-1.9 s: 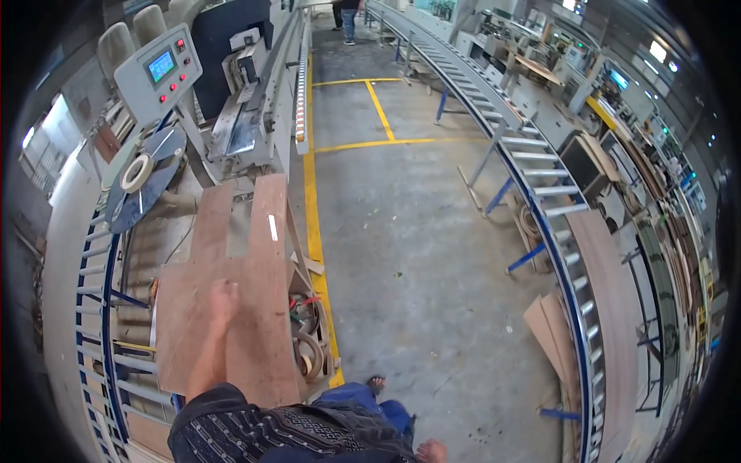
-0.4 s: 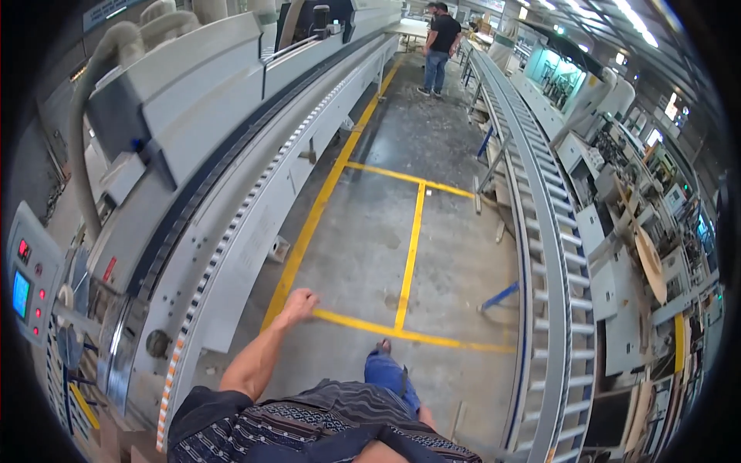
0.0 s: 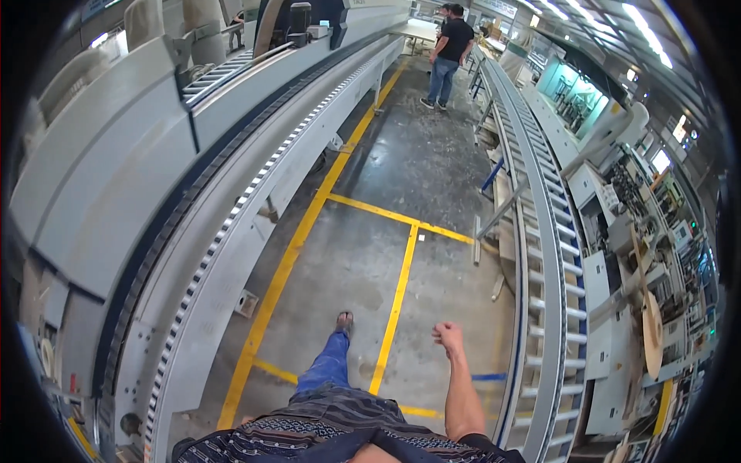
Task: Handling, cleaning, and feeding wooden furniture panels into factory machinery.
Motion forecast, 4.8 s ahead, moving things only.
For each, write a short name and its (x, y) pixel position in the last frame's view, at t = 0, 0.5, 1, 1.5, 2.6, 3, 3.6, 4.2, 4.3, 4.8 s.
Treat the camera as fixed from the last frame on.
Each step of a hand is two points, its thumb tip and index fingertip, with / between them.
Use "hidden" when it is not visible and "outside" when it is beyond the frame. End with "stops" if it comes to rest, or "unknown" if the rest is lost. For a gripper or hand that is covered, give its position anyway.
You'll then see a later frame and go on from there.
left hand: (273, 400)/(271, 394) (353, 174)/(350, 180) (354, 183)/(348, 189) (385, 101)/(383, 105) (409, 42)/(409, 43) (413, 39)/(413, 40) (413, 33)/(413, 35) (415, 33)/(415, 34) (415, 33)/(415, 34) (412, 34)/(408, 34)
right hand: (435, 330)/(434, 333) (428, 284)/(425, 291) (445, 147)/(440, 154) (441, 129)/(438, 131) (440, 68)/(438, 69) (445, 56)/(443, 58) (444, 43)/(442, 45) stops

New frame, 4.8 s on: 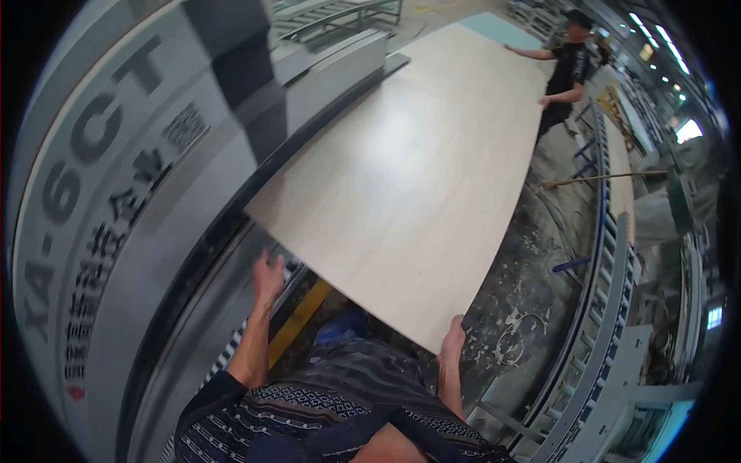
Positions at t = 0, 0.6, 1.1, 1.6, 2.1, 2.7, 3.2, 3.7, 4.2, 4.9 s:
large pale wooden panel: (419, 162) (446, 126) (459, 116) (471, 107) (474, 92) (476, 78) (484, 74) (495, 73) (499, 77) (481, 88)
left hand: (280, 257)/(270, 251) (345, 236)/(345, 243) (364, 204)/(372, 210) (382, 174)/(388, 177) (401, 159)/(406, 165) (418, 131)/(421, 138) (436, 118)/(439, 125) (461, 120)/(463, 127) (476, 133)/(478, 138) (461, 165)/(460, 171)
right hand: (460, 315)/(447, 314) (485, 286)/(468, 287) (491, 256)/(478, 262) (503, 227)/(489, 233) (515, 206)/(502, 213) (526, 183)/(515, 193) (535, 164)/(529, 178) (549, 167)/(541, 180) (563, 179)/(554, 191) (559, 212)/(551, 223)

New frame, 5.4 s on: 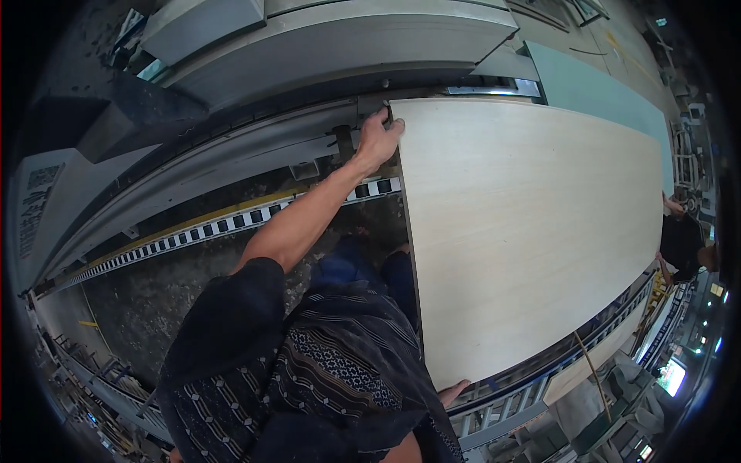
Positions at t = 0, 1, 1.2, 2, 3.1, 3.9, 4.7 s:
small pale strip of edge banding: hidden (417, 24) (400, 54) hidden hidden hidden hidden
left hand: (398, 119)/(397, 111) (406, 36)/(421, 22) (393, 68)/(397, 67) (333, 198)/(325, 182) (379, 119)/(376, 117) (374, 113)/(378, 113) (378, 118)/(379, 134)

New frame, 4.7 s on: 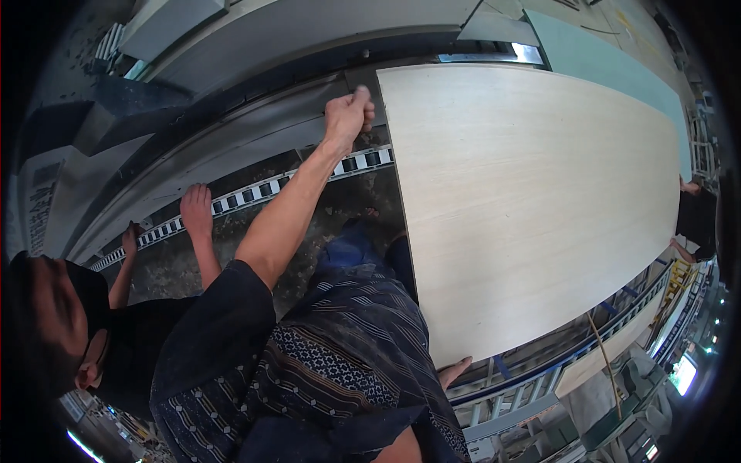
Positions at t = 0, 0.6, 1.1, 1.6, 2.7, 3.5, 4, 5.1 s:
large pale wooden panel: (542, 191) (542, 190) (543, 188) (544, 184) (539, 180) (544, 194) (548, 202) (463, 237)
left hand: (368, 92)/(371, 107) (374, 79)/(377, 80) (373, 79)/(378, 80) (378, 74)/(383, 79) (380, 74)/(382, 77) (385, 74)/(393, 83) (350, 96)/(348, 109) (233, 260)/(233, 265)

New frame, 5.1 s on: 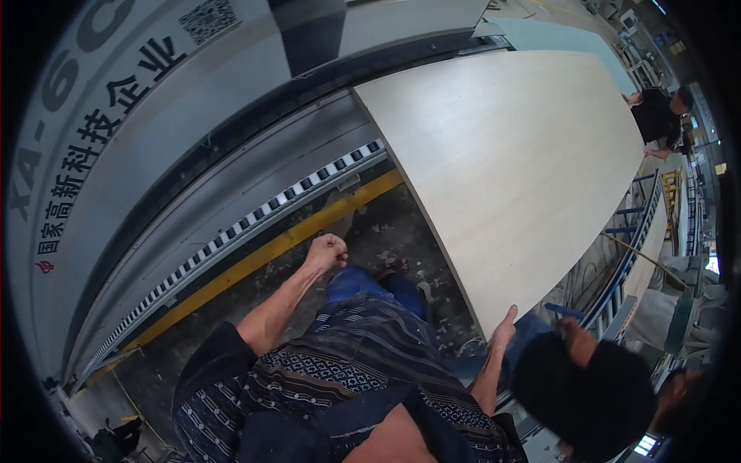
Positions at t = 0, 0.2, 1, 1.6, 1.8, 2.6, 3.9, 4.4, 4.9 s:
large pale wooden panel: (521, 156) (504, 168) (402, 245) (278, 329) (237, 351) (178, 403) (127, 419) (116, 421) (110, 421)
left hand: (342, 242)/(343, 247) (321, 251)/(317, 258) (267, 273)/(277, 273) (201, 330)/(211, 331) (173, 338)/(184, 336) (148, 384)/(158, 386) (117, 413)/(126, 412) (110, 414)/(118, 414) (103, 413)/(110, 413)
right hand: (515, 306)/(500, 313) (494, 327)/(481, 331) (381, 393)/(380, 392) (304, 433)/(307, 425) (279, 438)/(279, 428) (212, 447)/(212, 439) (155, 449)/(155, 441) (135, 446)/(139, 442) (129, 444)/(128, 440)

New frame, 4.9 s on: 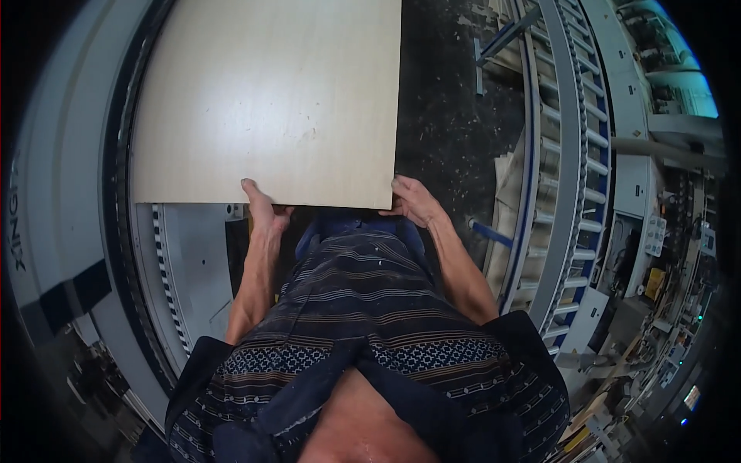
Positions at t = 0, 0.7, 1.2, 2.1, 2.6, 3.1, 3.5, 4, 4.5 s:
large pale wooden panel: (272, 95) (235, 241) (255, 363) (289, 447) (301, 462) outside outside stops
left hand: (245, 179)/(269, 171) (286, 330)/(310, 318) (276, 402)/(286, 388) (272, 453)/(275, 441) outside outside outside outside outside
right hand: (390, 179)/(378, 183) (392, 323)/(388, 312) (384, 398)/(380, 388) (375, 457)/(373, 448) outside outside outside outside outside

